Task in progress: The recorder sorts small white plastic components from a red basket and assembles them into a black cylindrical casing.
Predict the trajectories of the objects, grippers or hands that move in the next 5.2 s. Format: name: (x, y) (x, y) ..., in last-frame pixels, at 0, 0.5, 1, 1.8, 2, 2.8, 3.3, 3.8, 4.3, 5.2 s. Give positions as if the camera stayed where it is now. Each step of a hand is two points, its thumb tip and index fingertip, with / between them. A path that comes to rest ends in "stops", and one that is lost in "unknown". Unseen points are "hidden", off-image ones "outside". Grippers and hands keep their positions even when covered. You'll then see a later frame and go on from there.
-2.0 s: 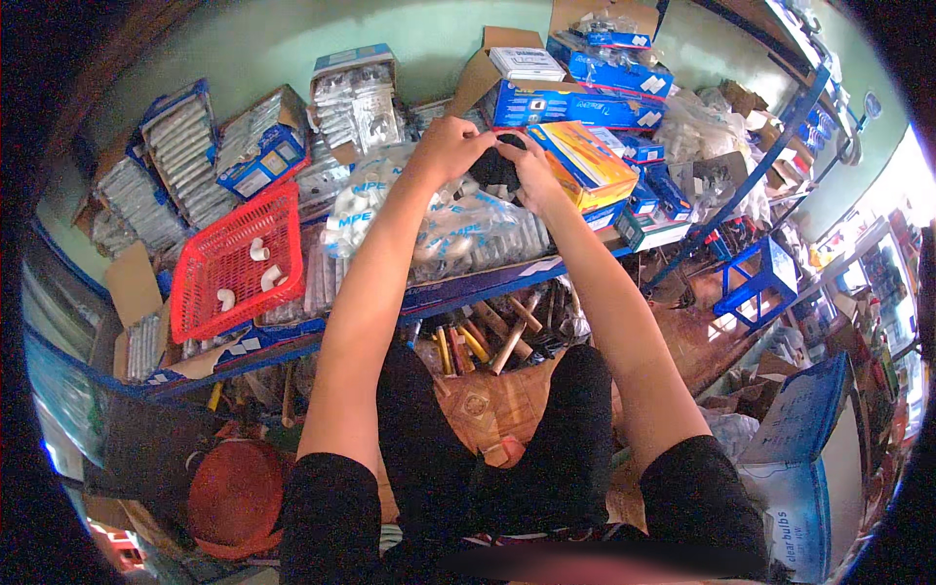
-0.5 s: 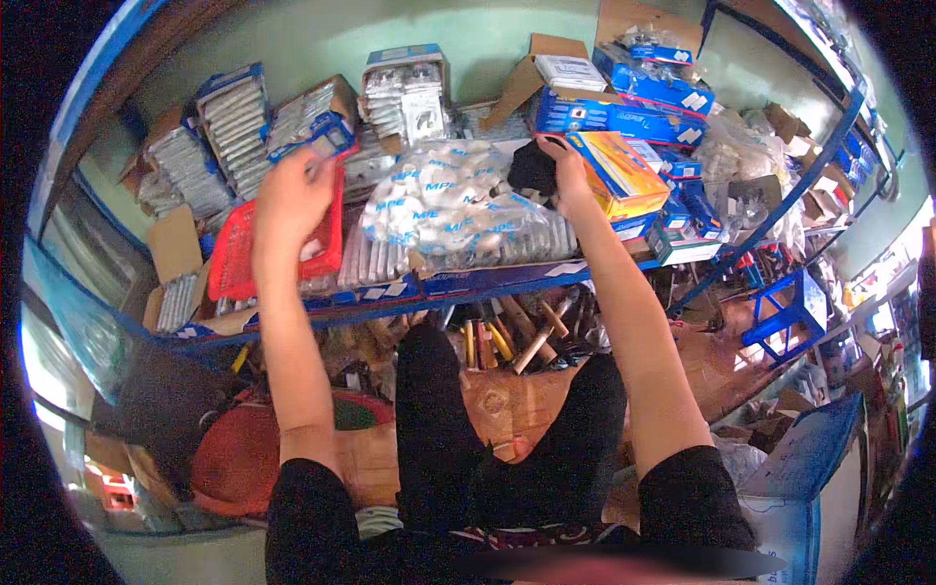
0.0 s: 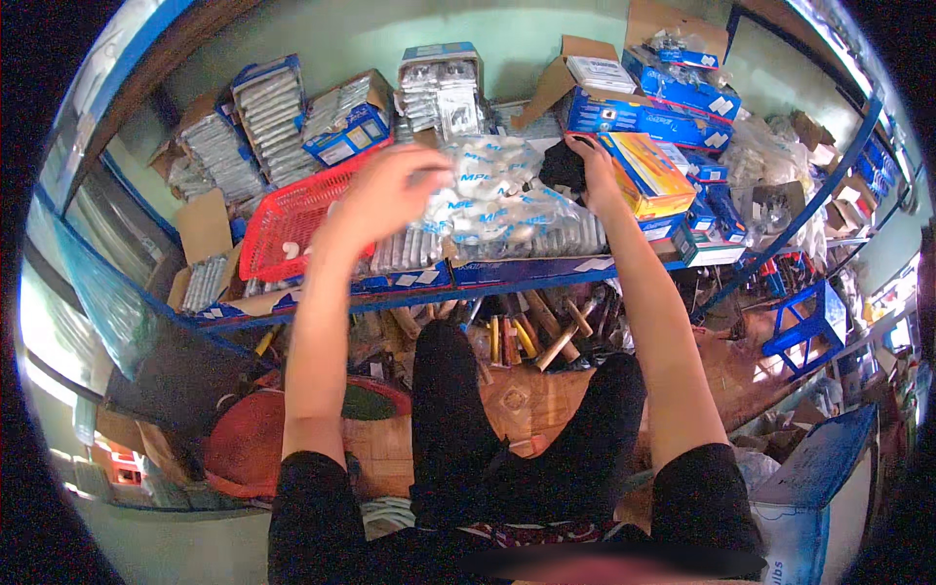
white plastic elbow fitting: hidden hidden hidden (554, 133) (559, 141) (567, 147) (569, 143) (571, 148) (570, 129) (568, 128)
left hand: (444, 186)/(440, 176) (473, 184)/(490, 166) (478, 194)/(462, 172) (546, 144)/(546, 128) (557, 150)/(566, 132) (567, 141)/(559, 139) (560, 145)/(565, 130) (563, 144)/(549, 146) (566, 141)/(559, 134) (549, 112)/(533, 106)
right hand: (569, 138)/(563, 138) (563, 140)/(556, 139) (562, 140)/(554, 139) (565, 133)/(552, 135) (570, 132)/(560, 133) (572, 135)/(558, 139) (572, 138)/(559, 141) (573, 135)/(561, 141) (599, 126)/(561, 131) (569, 130)/(558, 128)

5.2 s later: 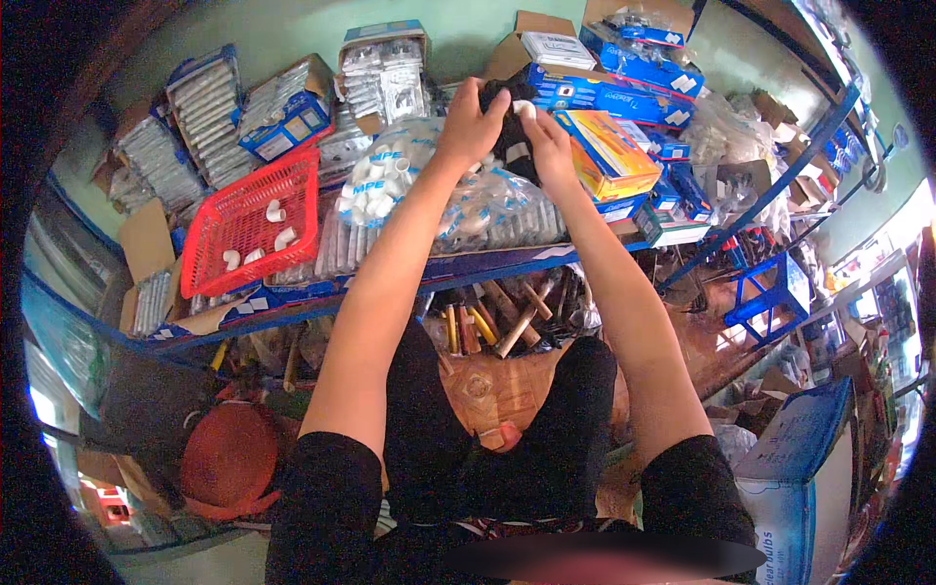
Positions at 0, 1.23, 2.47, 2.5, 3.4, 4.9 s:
black cloth: (507, 132) (509, 135) (522, 157) stops
white plastic elbow fitting: (524, 108) (510, 125) (528, 131) (533, 132) (530, 123) (550, 103)
left hand: (504, 92)/(486, 86) (497, 85)/(499, 88) (522, 121)/(537, 116) (524, 117)/(541, 118) (522, 111)/(529, 103) (544, 139)/(541, 125)
right hand: (525, 110)/(512, 108) (517, 114)/(511, 116) (527, 119)/(525, 121) (529, 119)/(527, 120) (529, 128)/(532, 144) (552, 113)/(557, 101)

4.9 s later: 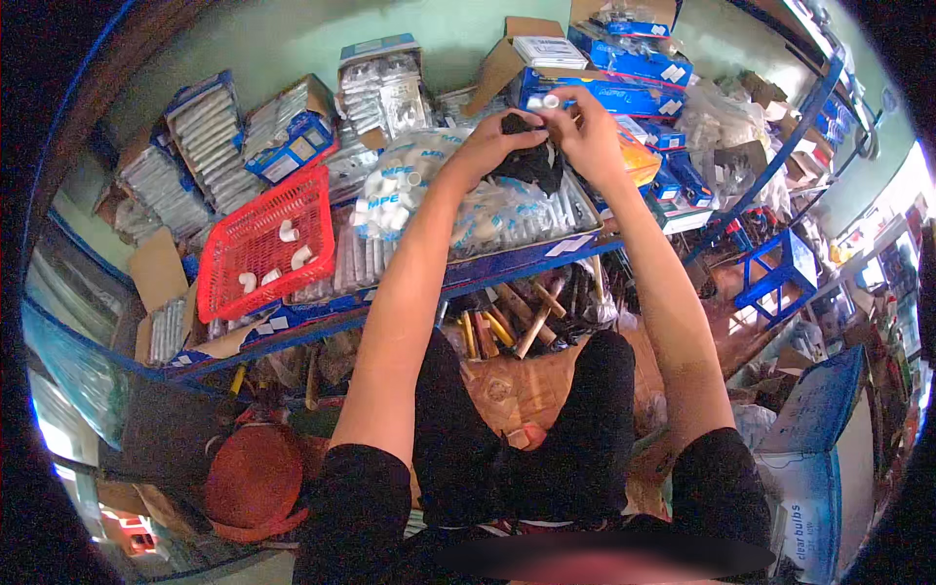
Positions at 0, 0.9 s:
black cloth: (529, 158) (551, 169)
white plastic elbow fitting: (546, 102) (294, 247)
left hand: (543, 138)/(538, 125) (548, 192)/(553, 169)
right hand: (548, 112)/(552, 100) (300, 259)/(302, 234)

